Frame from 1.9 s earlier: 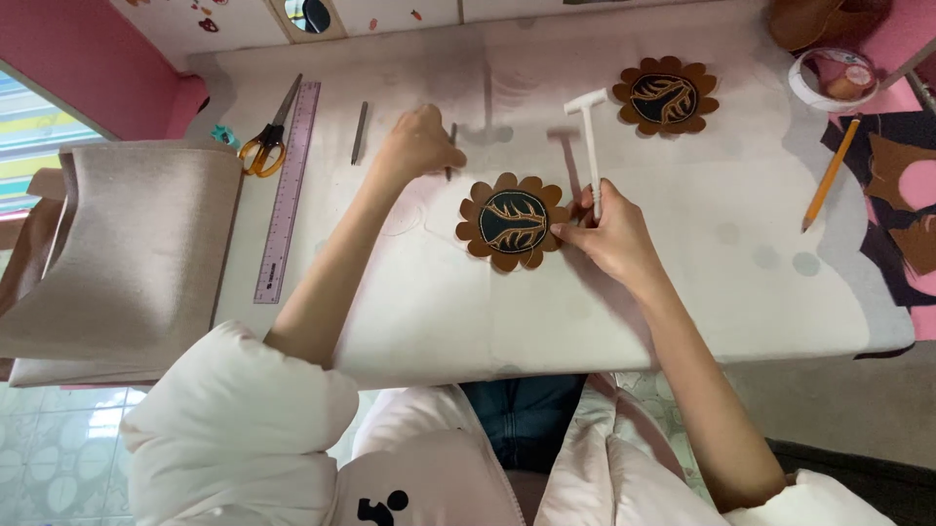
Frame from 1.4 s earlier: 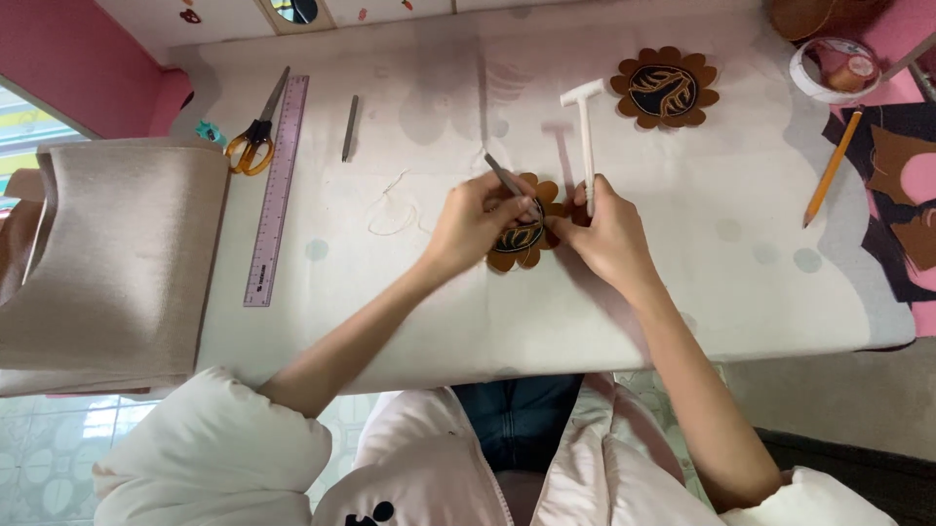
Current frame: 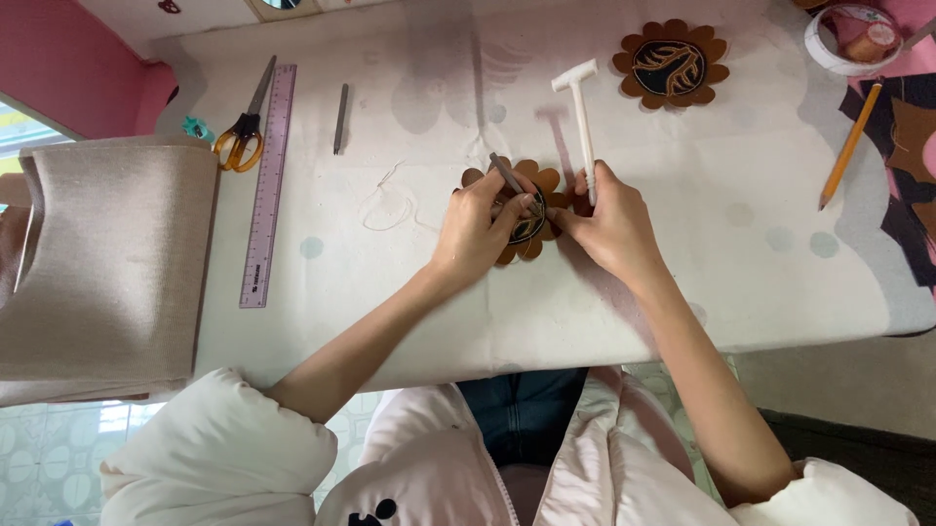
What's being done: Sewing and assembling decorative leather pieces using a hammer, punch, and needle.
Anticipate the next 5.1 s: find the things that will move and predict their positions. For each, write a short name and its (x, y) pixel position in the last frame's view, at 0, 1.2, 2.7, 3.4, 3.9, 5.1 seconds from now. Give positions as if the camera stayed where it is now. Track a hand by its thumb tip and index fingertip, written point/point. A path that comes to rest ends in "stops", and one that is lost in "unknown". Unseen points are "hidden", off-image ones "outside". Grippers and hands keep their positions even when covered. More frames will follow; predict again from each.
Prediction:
brown leather flower with black center: (516, 215) (503, 207) stops
white mallet: (582, 120) (615, 136) (768, 4) (609, 202) (635, 124) hidden
slim metal punch: (510, 178) (534, 184) stops
right hand: (552, 217)/(579, 199) (693, 205)/(700, 208) (765, 189)/(757, 221) (689, 233)/(696, 247) (674, 237)/(695, 271) (717, 229)/(729, 242)

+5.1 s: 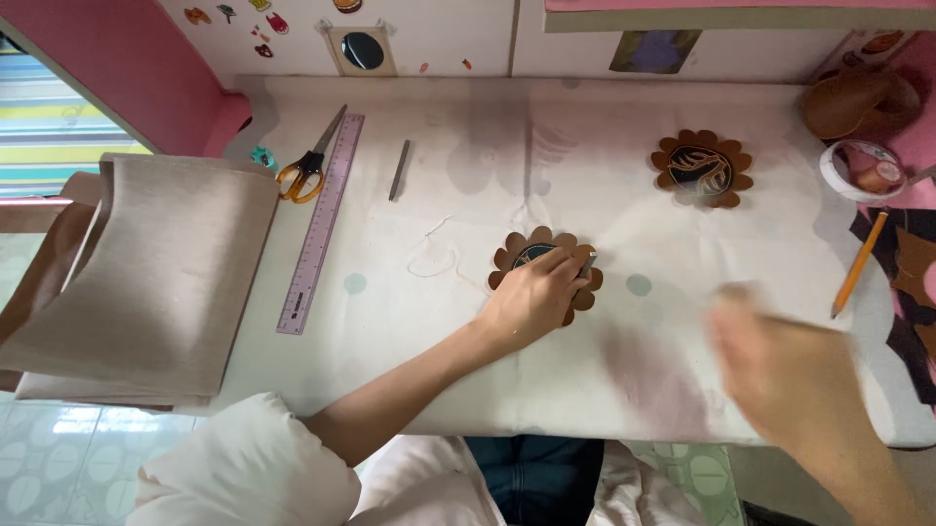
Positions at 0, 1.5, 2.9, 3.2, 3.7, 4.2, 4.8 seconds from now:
brown leather flower with black center: (544, 272) (564, 255) (579, 252) (613, 245) stops
slim metal punch: (588, 263) (532, 213) (421, 185) stops
sewing needle with thread: (436, 226) (436, 226) (445, 239) (424, 218) (524, 197) (541, 192) (547, 190)
left hand: (578, 278)/(577, 278) (565, 237)/(575, 231) (446, 241)/(439, 243) (422, 212)/(424, 213) (524, 193)/(538, 188) (530, 193)/(542, 191) (545, 198)/(553, 205)
right hand: (748, 324)/(758, 337) (617, 268)/(602, 263) (595, 251)/(611, 255) (622, 248)/(657, 218) unknown

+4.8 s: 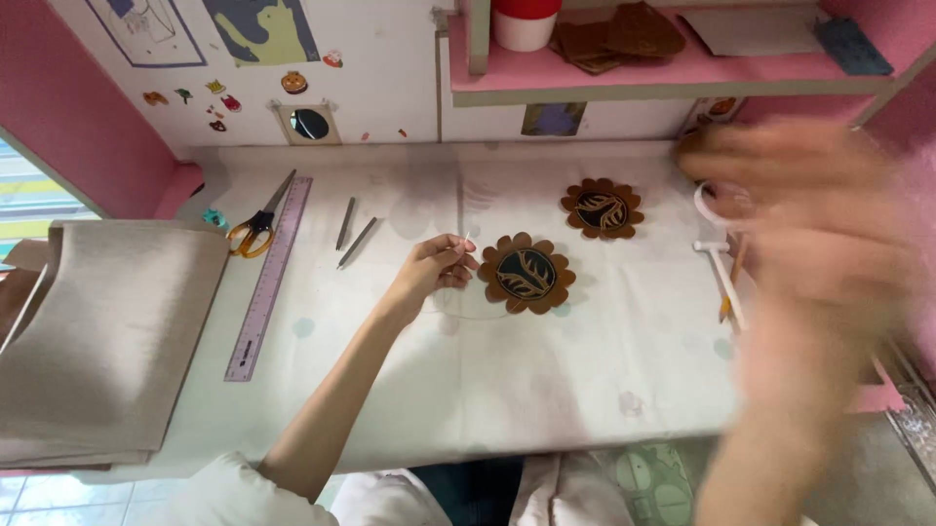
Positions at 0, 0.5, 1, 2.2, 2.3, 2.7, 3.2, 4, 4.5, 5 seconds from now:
brown leather flower with black center: (525, 273) (525, 273) (525, 273) (519, 124) (503, 77) (492, 31) (515, 22) (468, 75) (468, 65) (509, 36)
sewing needle with thread: (467, 240) (475, 250) (471, 247) (324, 85) outside (450, 51) (467, 80) (460, 95) (448, 87) (418, 69)
left hand: (466, 247)/(474, 252) (466, 257)/(476, 259) (466, 254)/(476, 257) (308, 105)/(334, 105) (328, 39)/(348, 37) (429, 79)/(444, 77) (453, 109)/(454, 116) (444, 124)/(454, 123) (433, 119)/(446, 126) (407, 74)/(431, 108)
right hand: (701, 222)/(685, 191) (711, 274)/(700, 247) (778, 322)/(769, 267) (529, 163)/(538, 185) (519, 120)/(535, 144) (493, 98)/(506, 102) (510, 89)/(527, 112) (476, 113)/(482, 101) (473, 106)/(486, 117) (492, 96)/(496, 101)

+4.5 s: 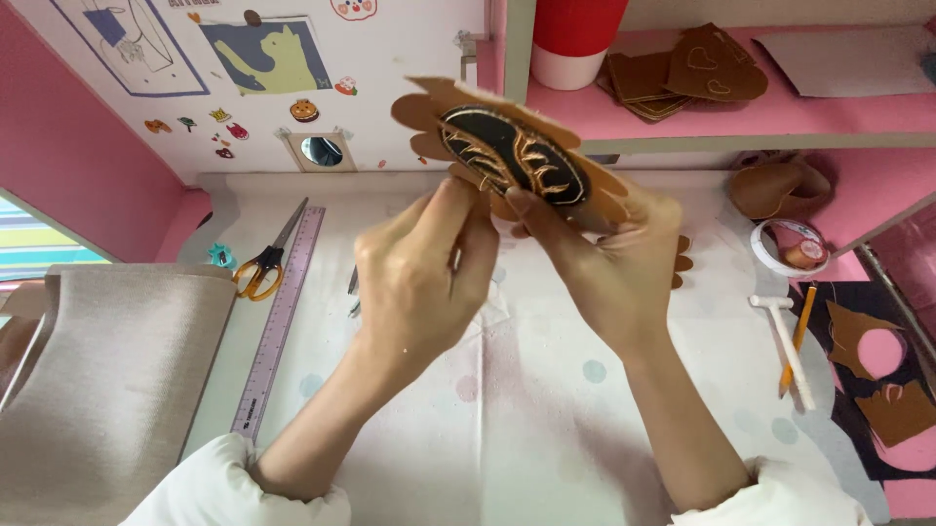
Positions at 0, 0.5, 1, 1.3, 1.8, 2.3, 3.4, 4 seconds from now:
brown leather flower with black center: (512, 156) (567, 111) (543, 134) (540, 130) (579, 111) (581, 111) (554, 118) (555, 122)
sewing needle with thread: (484, 184) (446, 153) (410, 125) (391, 109) (266, 56) (471, 160) (547, 188) (547, 186)
left hand: (462, 204)/(479, 216) (431, 155)/(460, 188) (480, 167)/(507, 169) (389, 127)/(393, 119) (267, 80)/(281, 93) (453, 158)/(463, 156) (515, 205)/(542, 187) (517, 202)/(540, 187)
right hand: (514, 191)/(529, 201) (537, 173)/(541, 172) (513, 184)/(520, 182) (521, 185)/(519, 159) (568, 160)/(560, 158) (573, 159)/(547, 159) (569, 185)/(531, 167) (558, 173)/(525, 160)

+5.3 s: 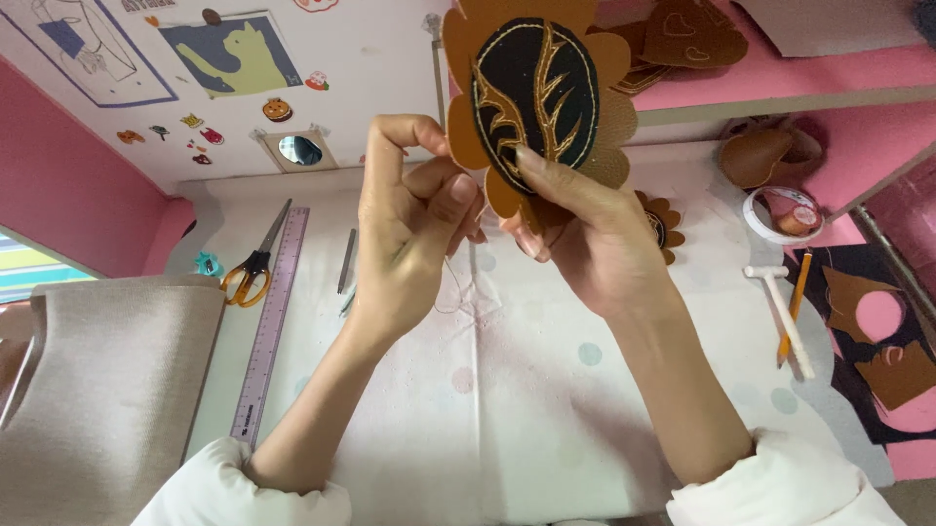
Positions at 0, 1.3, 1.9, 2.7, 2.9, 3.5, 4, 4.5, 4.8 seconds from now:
brown leather flower with black center: (537, 107) (531, 91) (531, 91) (563, 70) (644, 39) (625, 42) (517, 81) (515, 85) (473, 121)
sewing needle with thread: (477, 175) (428, 198) (424, 197) (402, 155) (416, 165) (421, 142) (482, 168) (481, 168) (476, 173)
left hand: (464, 177)/(441, 164) (429, 210)/(441, 212) (480, 184)/(491, 150) (420, 182)/(448, 154) (425, 191)/(466, 160) (405, 162)/(447, 168) (464, 185)/(466, 195) (461, 189)/(465, 200) (449, 197)/(454, 202)
right hand: (525, 156)/(503, 179) (515, 136)/(506, 173) (533, 145)/(484, 127) (539, 125)/(523, 148) (613, 82)/(588, 101) (607, 95)/(592, 104) (523, 149)/(512, 164) (521, 148)/(508, 173) (507, 161)/(501, 143)

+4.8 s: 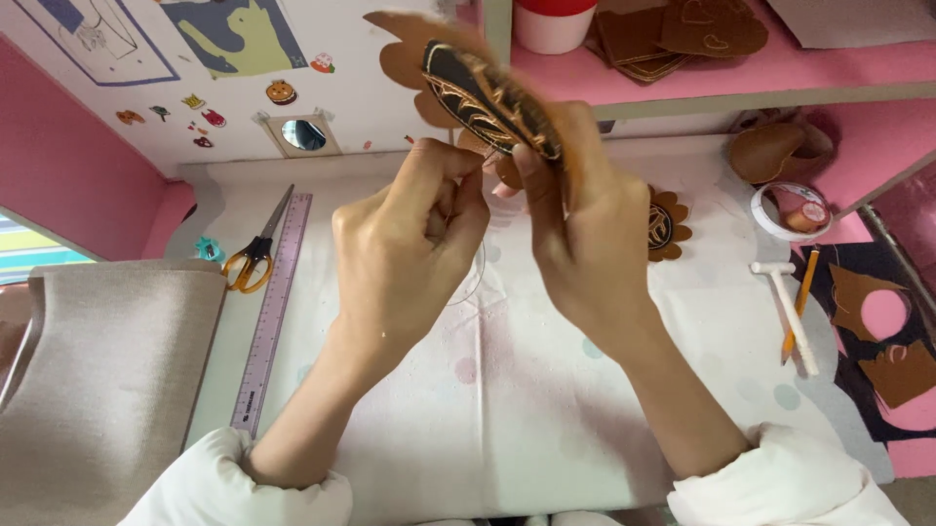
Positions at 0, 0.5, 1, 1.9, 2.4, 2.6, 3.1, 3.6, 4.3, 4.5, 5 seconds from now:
brown leather flower with black center: (490, 102) (460, 125) (489, 96) (479, 111) (486, 106) (500, 98) (523, 82) (522, 82) (536, 79) (523, 71) (535, 71)
sewing needle with thread: (490, 158) (481, 161) (479, 163) (482, 168) (479, 159) (451, 148) (387, 122) (329, 98) (496, 150) (518, 162) (519, 151)
left hand: (460, 183)/(467, 187) (449, 194)/(462, 181) (452, 176)/(466, 194) (451, 184)/(468, 192) (460, 172)/(462, 200) (458, 167)/(469, 181) (446, 144)/(474, 147) (329, 91)/(334, 87) (474, 166)/(482, 153) (484, 181)/(510, 170) (485, 178)/(514, 153)
right hand: (524, 146)/(517, 127) (522, 158)/(503, 135) (513, 143)/(506, 181) (512, 149)/(502, 126) (516, 157)/(515, 183) (513, 147)/(508, 140) (504, 147)/(497, 147) (517, 147)/(497, 153) (547, 144)/(510, 129) (533, 175)/(497, 133) (536, 164)/(502, 131)

